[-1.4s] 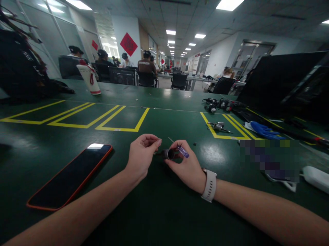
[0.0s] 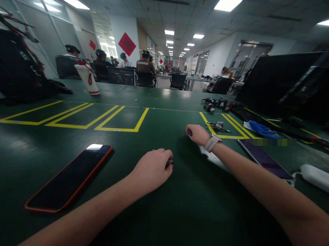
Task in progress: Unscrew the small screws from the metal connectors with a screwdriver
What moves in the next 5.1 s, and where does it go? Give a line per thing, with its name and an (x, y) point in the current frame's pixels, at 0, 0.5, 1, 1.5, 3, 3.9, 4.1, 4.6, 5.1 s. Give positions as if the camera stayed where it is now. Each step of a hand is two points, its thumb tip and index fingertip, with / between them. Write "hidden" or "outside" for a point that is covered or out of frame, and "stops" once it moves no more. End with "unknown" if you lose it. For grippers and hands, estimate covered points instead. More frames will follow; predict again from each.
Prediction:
purple-handled screwdriver: (190, 133) (188, 128) (179, 139) (182, 138) (180, 164) (183, 161) (184, 161) (187, 150) (188, 140)
cylindrical metal connector: (170, 162) (162, 151) (151, 140) (156, 142) (160, 146) stops
left hand: (173, 166)/(173, 163) (165, 150)/(166, 149) (153, 139)/(154, 135) (157, 143)/(158, 136) (163, 146)/(163, 138) (164, 145)/(164, 137) (164, 145)/(164, 137) (165, 147)/(165, 139) (164, 145)/(162, 137)
right hand: (190, 135)/(188, 134) (179, 128)/(178, 130) (171, 140)/(171, 146) (174, 140)/(176, 146) (169, 163)/(164, 161) (171, 161)/(167, 159) (172, 160)/(167, 158) (175, 150)/(172, 152) (178, 140)/(174, 142)

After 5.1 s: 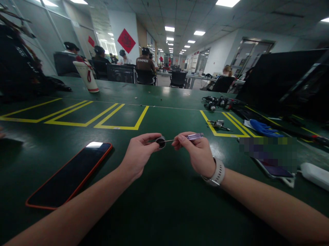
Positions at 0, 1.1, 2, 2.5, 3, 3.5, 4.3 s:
purple-handled screwdriver: (188, 137) (182, 156) (213, 127) (220, 120) (212, 124) (191, 143) (183, 161)
right hand: (179, 138)/(174, 140) (171, 157)/(166, 156) unknown

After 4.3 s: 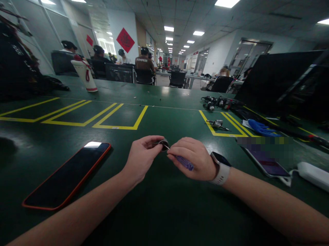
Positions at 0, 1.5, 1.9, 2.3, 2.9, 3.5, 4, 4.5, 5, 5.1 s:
purple-handled screwdriver: (182, 161) (187, 143) (218, 118) (217, 122) (205, 133) (200, 146) (223, 148) (222, 145) (199, 146) (198, 146)
cylindrical metal connector: (163, 145) (174, 158) (221, 174) (239, 159) hidden hidden (213, 149) (192, 130) stops
cylindrical metal connector: (217, 125) (217, 125) (215, 124) (212, 122) (194, 132) (185, 146) (173, 140) (167, 145) (162, 146) (162, 147)
left hand: (167, 145)/(166, 138) (176, 158)/(179, 151) (216, 175)/(226, 169) (236, 161)/(239, 154) (190, 146)/(185, 132) (188, 154)/(190, 137) (171, 160)/(185, 153) (168, 151)/(171, 138) (167, 150)/(164, 137) (167, 150)/(164, 138)
right hand: (171, 160)/(167, 158) (183, 140)/(174, 135) (215, 122)/(214, 117) (213, 126)/(212, 122) (195, 138)/(198, 133) (195, 156)/(193, 147) (216, 150)/(213, 146) (211, 145)/(205, 141) (188, 143)/(186, 151) (187, 144)/(186, 152)

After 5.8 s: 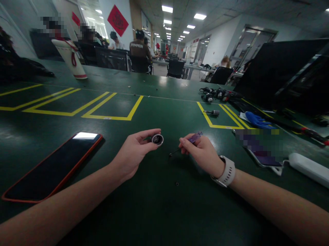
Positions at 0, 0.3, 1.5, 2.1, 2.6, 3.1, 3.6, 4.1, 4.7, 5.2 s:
purple-handled screwdriver: (191, 140) (200, 146) (185, 171) (207, 153) (201, 161) (195, 164) (189, 170) (187, 177) (187, 177) (189, 179)
cylindrical metal connector: (157, 140) (156, 140) (158, 145) (157, 143) (158, 143) (159, 143) (160, 146) stops
small black screw: (170, 155) (164, 144) hidden hidden hidden hidden hidden hidden hidden hidden
small black screw: (177, 183) (177, 183) (177, 183) (177, 183) (177, 183) (162, 144) hidden hidden hidden hidden
left hand: (163, 144)/(161, 130) (162, 143)/(160, 130) (162, 144)/(164, 136) (162, 143)/(162, 134) (163, 144)/(163, 134) (163, 145)/(162, 133) (164, 145)/(164, 137) stops
right hand: (180, 140)/(179, 149) (190, 146)/(186, 144) (176, 171)/(168, 169) (195, 164)/(199, 170) (189, 170)/(194, 177) (184, 164)/(179, 163) (179, 169)/(173, 166) (179, 172)/(173, 172) (179, 174)/(173, 172) (180, 178)/(174, 177)

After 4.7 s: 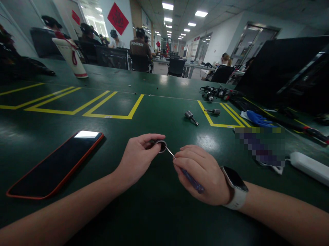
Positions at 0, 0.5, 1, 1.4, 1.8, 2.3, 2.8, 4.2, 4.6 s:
purple-handled screwdriver: (187, 175) (189, 177) (225, 98) hidden hidden hidden hidden (196, 144) (196, 151)
cylindrical metal connector: (215, 112) (215, 112) (215, 112) (213, 114) (211, 115) (192, 103) stops
left hand: (165, 144)/(166, 137) (165, 144)/(166, 137) (164, 144)/(165, 136) (165, 146)/(167, 138) (166, 148)/(168, 140) (166, 149)/(168, 141) (166, 149)/(168, 141) (165, 151)/(168, 139) (166, 148)/(165, 136)
right hand: (180, 171)/(173, 170) (180, 175)/(174, 174) (220, 102)/(216, 98) unknown

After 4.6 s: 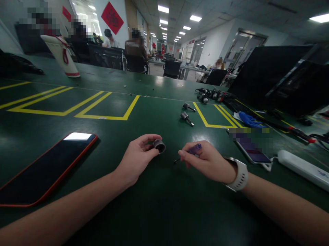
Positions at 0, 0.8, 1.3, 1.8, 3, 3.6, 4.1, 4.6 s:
purple-handled screwdriver: (191, 151) (196, 163) (192, 171) (195, 177) (191, 157) (207, 120) (199, 118) (187, 115)
cylindrical metal connector: (160, 146) (161, 148) (162, 150) (163, 150) (176, 150) (200, 123) (194, 118) (194, 118)
cylindrical metal connector: (187, 107) (187, 107) (187, 107) (187, 107) (187, 107) (187, 107) (183, 102) (166, 107)
left hand: (163, 149)/(162, 138) (164, 147)/(163, 137) (164, 149)/(166, 141) (164, 148)/(167, 141) (176, 160)/(174, 142) (170, 157)/(173, 147) (169, 156)/(172, 148) (165, 150)/(169, 144)
right hand: (179, 154)/(182, 164) (181, 164)/(173, 162) (179, 172)/(171, 169) (181, 174)/(172, 172) (181, 157)/(178, 155) (208, 124)/(202, 120) (181, 102)/(183, 100) (174, 122)/(181, 112)

